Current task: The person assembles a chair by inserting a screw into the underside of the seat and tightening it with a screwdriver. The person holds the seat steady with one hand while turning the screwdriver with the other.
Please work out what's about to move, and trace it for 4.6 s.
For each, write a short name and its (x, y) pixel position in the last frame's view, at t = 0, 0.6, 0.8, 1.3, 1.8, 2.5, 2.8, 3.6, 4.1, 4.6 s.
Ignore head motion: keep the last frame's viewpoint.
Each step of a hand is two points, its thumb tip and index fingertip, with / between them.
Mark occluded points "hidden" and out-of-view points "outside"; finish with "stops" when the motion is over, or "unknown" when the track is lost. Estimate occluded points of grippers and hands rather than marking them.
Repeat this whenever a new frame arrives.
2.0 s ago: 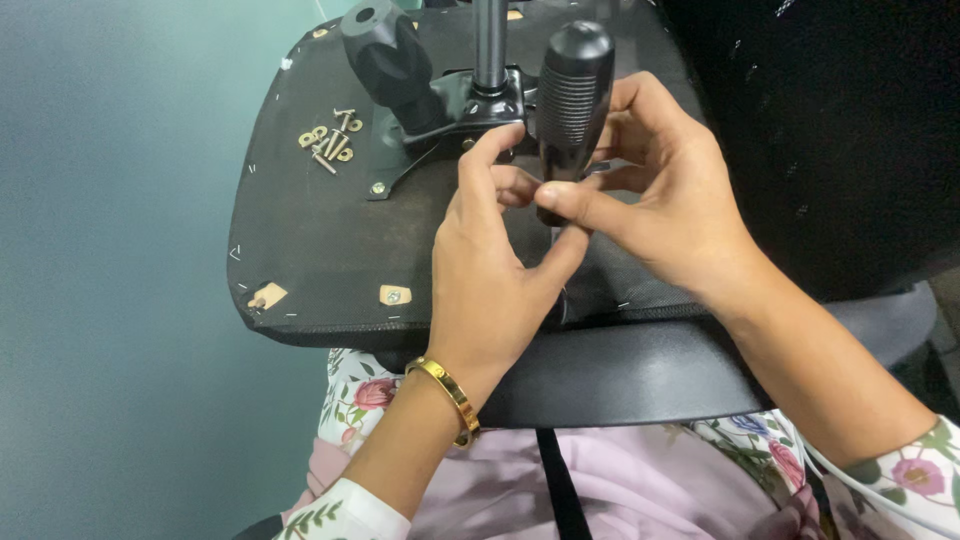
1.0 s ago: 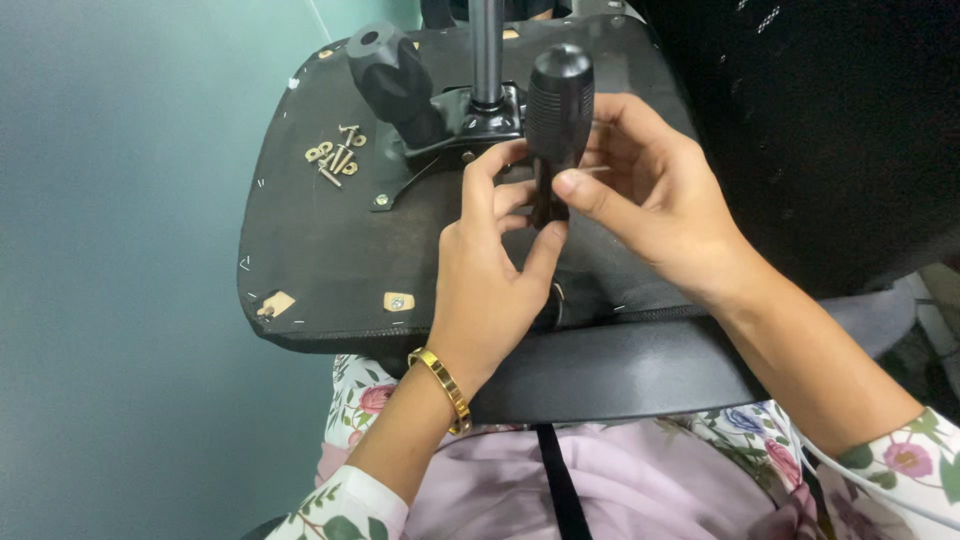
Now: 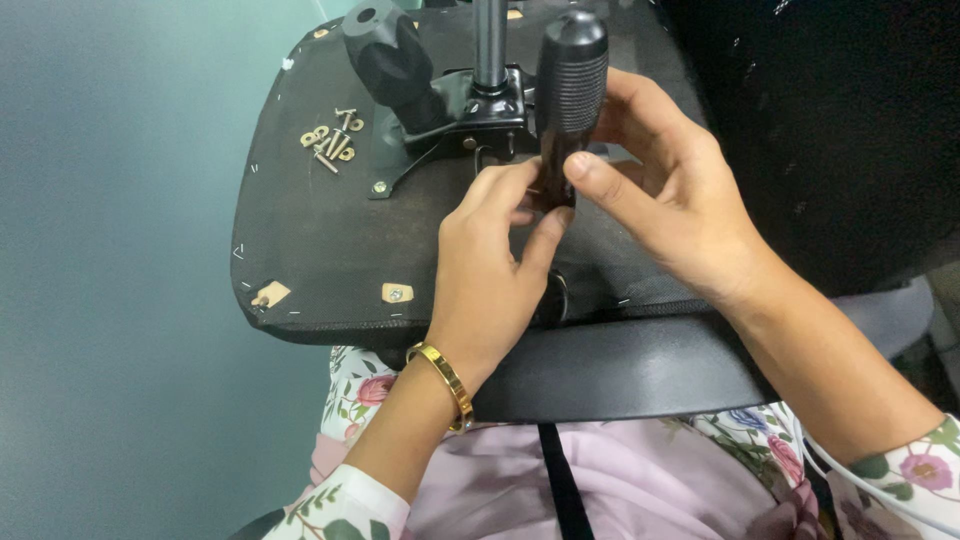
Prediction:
black screwdriver with ribbed handle: (566, 126) (573, 128) (582, 133) (573, 133) (578, 126) (576, 120) (563, 115) (586, 126) (588, 122) (596, 128)
left hand: (566, 208)/(553, 153) (567, 214)/(557, 162) (571, 219)/(555, 159) (563, 210)/(560, 151) (562, 213)/(555, 163) (567, 217)/(552, 157) (557, 213)/(545, 154) (581, 217)/(561, 177) (577, 207)/(557, 179) (599, 221)/(571, 181)
right hand: (581, 181)/(584, 99) (589, 173)/(599, 79) (563, 175)/(588, 68) (569, 182)/(585, 86) (576, 173)/(566, 84) (572, 157)/(595, 60) (559, 150)/(575, 21) (564, 178)/(565, 102) (573, 166)/(592, 79) (568, 169)/(591, 99)

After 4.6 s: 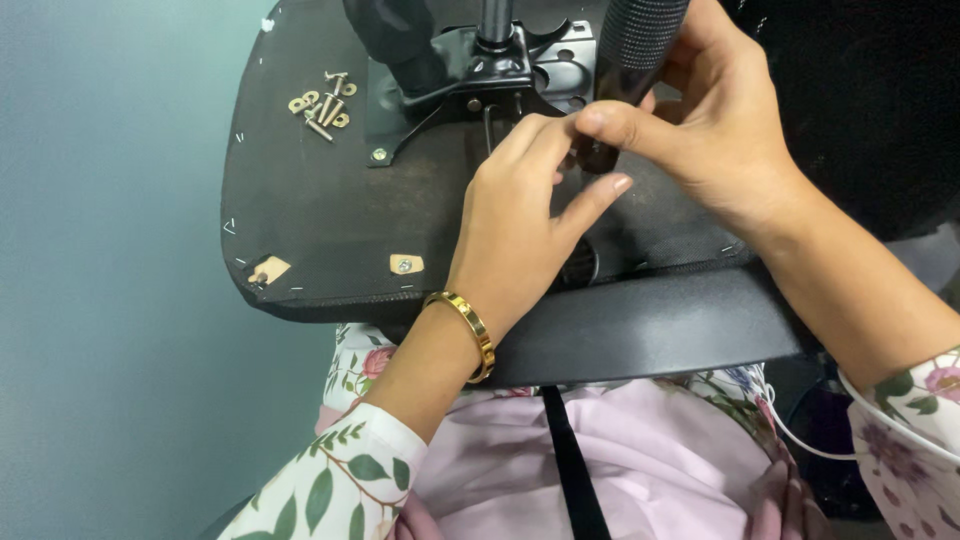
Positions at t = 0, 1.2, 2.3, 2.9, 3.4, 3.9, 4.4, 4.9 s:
left hand: (622, 179)/(593, 137) (609, 165)/(599, 117) (617, 169)/(601, 129) (626, 178)/(607, 132) (630, 174)/(607, 134) (618, 171)/(598, 120) (608, 174)/(594, 114) (603, 158)/(604, 138)
right hand: (591, 122)/(618, 47) (604, 109)/outside (615, 117)/(626, 21) (592, 137)/(634, 22) (620, 98)/outside (623, 99)/outside (613, 108)/outside (639, 61)/outside

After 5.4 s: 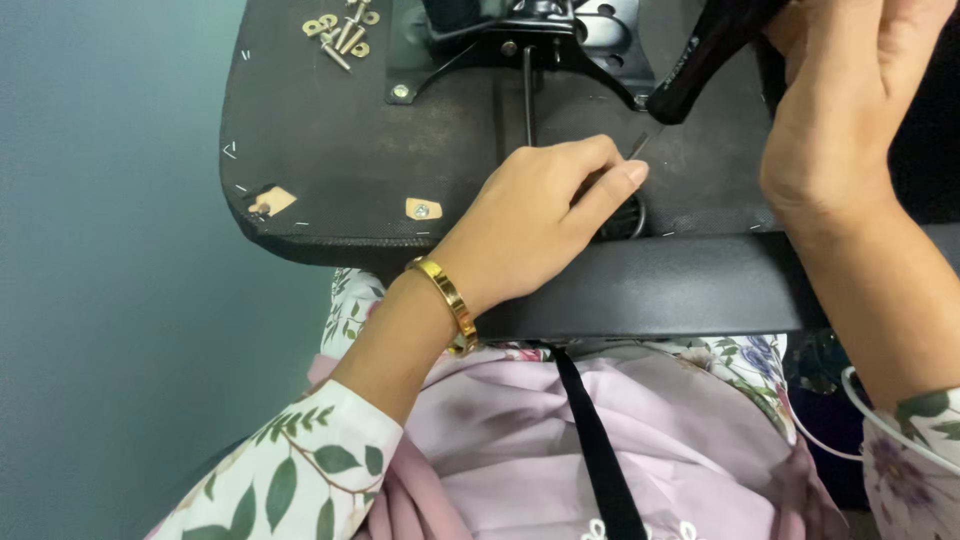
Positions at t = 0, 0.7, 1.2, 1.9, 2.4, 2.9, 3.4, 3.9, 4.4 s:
black screwdriver with ribbed handle: (715, 42) (648, 42) (655, 35) (656, 31) (692, 28) (671, 35) (641, 31) (647, 31) (659, 33)
left hand: (634, 169)/(607, 196) (566, 168)/(575, 183) (557, 173)/(568, 179) (641, 132)/(619, 84) (658, 143)/(641, 86) (647, 146)/(630, 102) (640, 142)/(613, 106) (635, 141)/(608, 114) (649, 123)/(620, 117)
right hand: outside (767, 10)/(765, 38) outside/(757, 15) outside outside outside (693, 11)/outside outside outside

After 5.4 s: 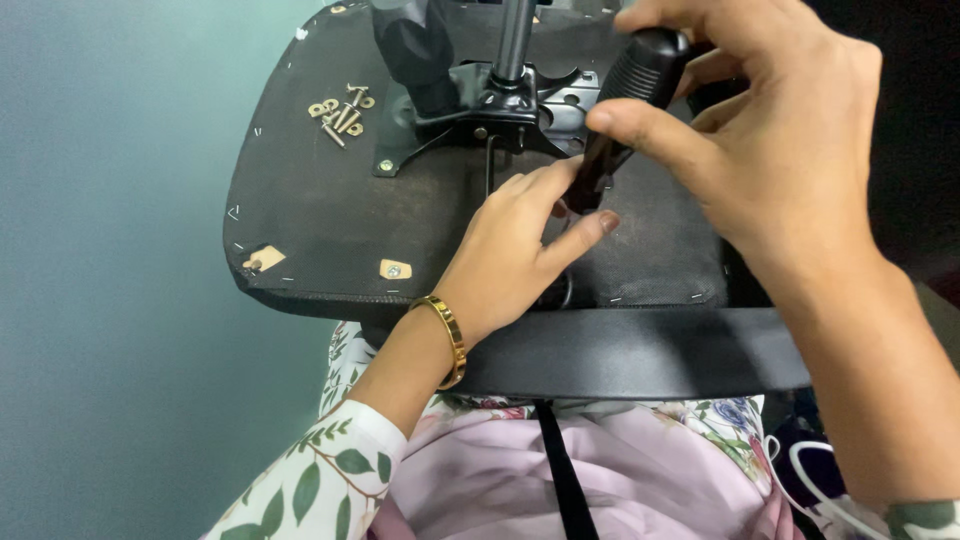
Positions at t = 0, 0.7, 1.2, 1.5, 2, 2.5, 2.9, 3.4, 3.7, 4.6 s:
black screwdriver with ribbed handle: (619, 131) (622, 130) (612, 136) (621, 129) (606, 134) (593, 140) (613, 133) (635, 124) (635, 132) (633, 145)
left hand: (602, 218)/(591, 168) (602, 223)/(595, 159) (587, 221)/(587, 173) (594, 217)/(587, 169) (585, 215)/(583, 174) (607, 217)/(587, 177) (661, 161)/(643, 126) (666, 164)/(660, 96) (645, 185)/(651, 140) (675, 190)/(659, 178)
right hand: (593, 120)/(644, 32) (610, 74)/(647, 29) (634, 117)/(616, 28) (606, 103)/(681, 29) (618, 103)/(609, 17) (565, 113)/(618, 46) (583, 100)/(613, 45) (624, 92)/(665, 9) (610, 101)/(685, 34) (593, 121)/(646, 81)

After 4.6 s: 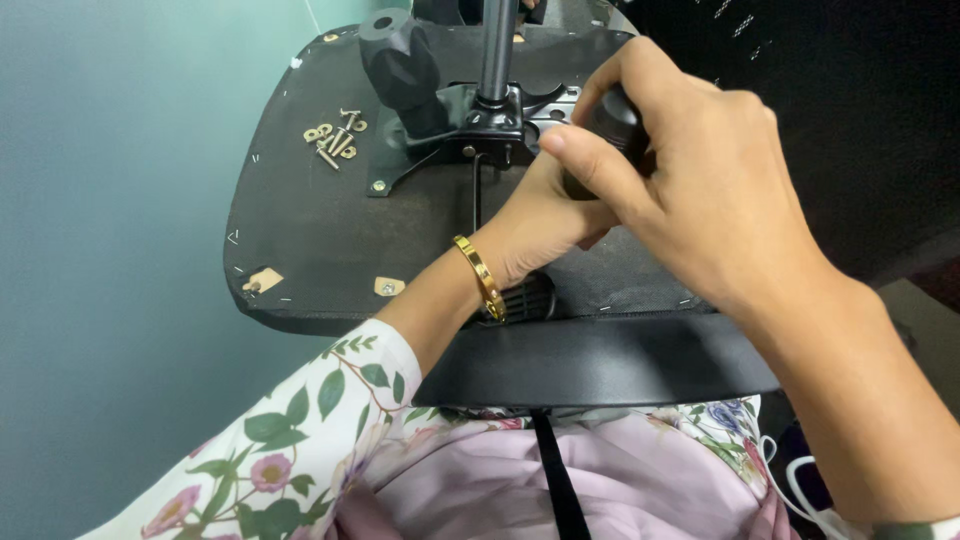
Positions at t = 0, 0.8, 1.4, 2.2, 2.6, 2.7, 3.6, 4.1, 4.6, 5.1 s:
black screwdriver with ribbed handle: (595, 162) (580, 162) (597, 154) (578, 135) (581, 141) (577, 147) (572, 135) (596, 138) (587, 149) (568, 156)
left hand: (640, 202)/(626, 191) (628, 193)/(618, 175) (639, 184)/(622, 179) (624, 144)/(613, 118) (629, 169)/(608, 174) (633, 168)/(605, 179) (625, 161)/(611, 169) (638, 170)/(618, 186) (634, 179)/(610, 179) (615, 189)/(604, 195)
right hand: (550, 142)/(599, 103) (543, 146)/(599, 72) (568, 135)/(621, 87) (579, 103)/(601, 35) (569, 116)/(574, 47) (585, 114)/(561, 47) (580, 104)/(569, 35) (568, 106)/(622, 61) (590, 111)/(586, 59) (560, 120)/(557, 66)

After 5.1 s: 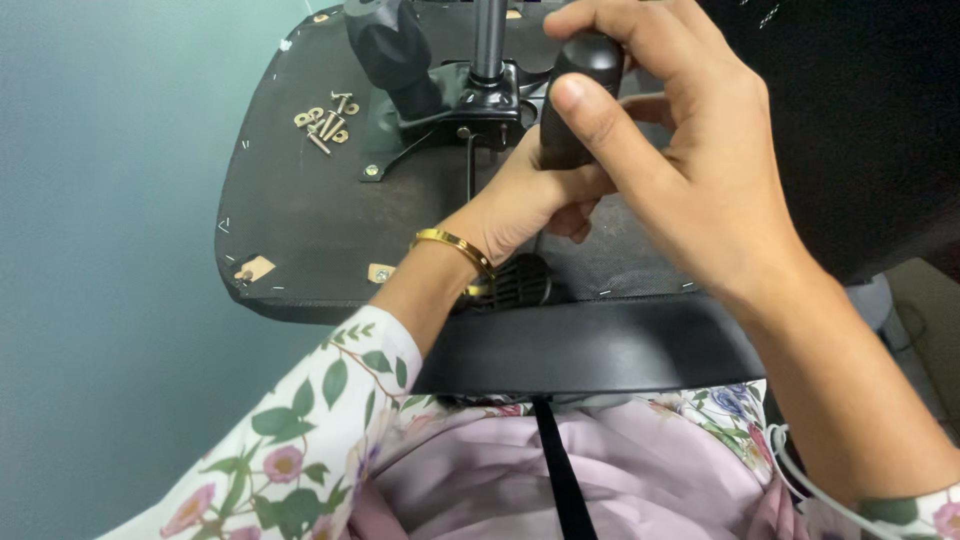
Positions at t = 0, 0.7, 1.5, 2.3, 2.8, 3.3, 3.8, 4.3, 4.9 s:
black screwdriver with ribbed handle: (570, 132) (599, 117) (565, 106) (587, 111) (578, 114) (584, 120) (584, 120) (602, 114) (594, 111)
left hand: (621, 167)/(609, 174) (552, 208)/(538, 155) (600, 168)/(594, 136) (579, 192)/(588, 108) (619, 149)/(595, 93) (624, 162)/(612, 153) (636, 136)/(604, 89) (635, 147)/(629, 140) (643, 133)/(630, 88)
right hand: (561, 91)/(558, 30) (585, 68)/(621, 46) (575, 90)/outside (595, 78)/(593, 4) (561, 99)/(584, 15) (540, 109)/(598, 45) (568, 106)/(571, 21) (553, 103)/(607, 52) (589, 88)/outside

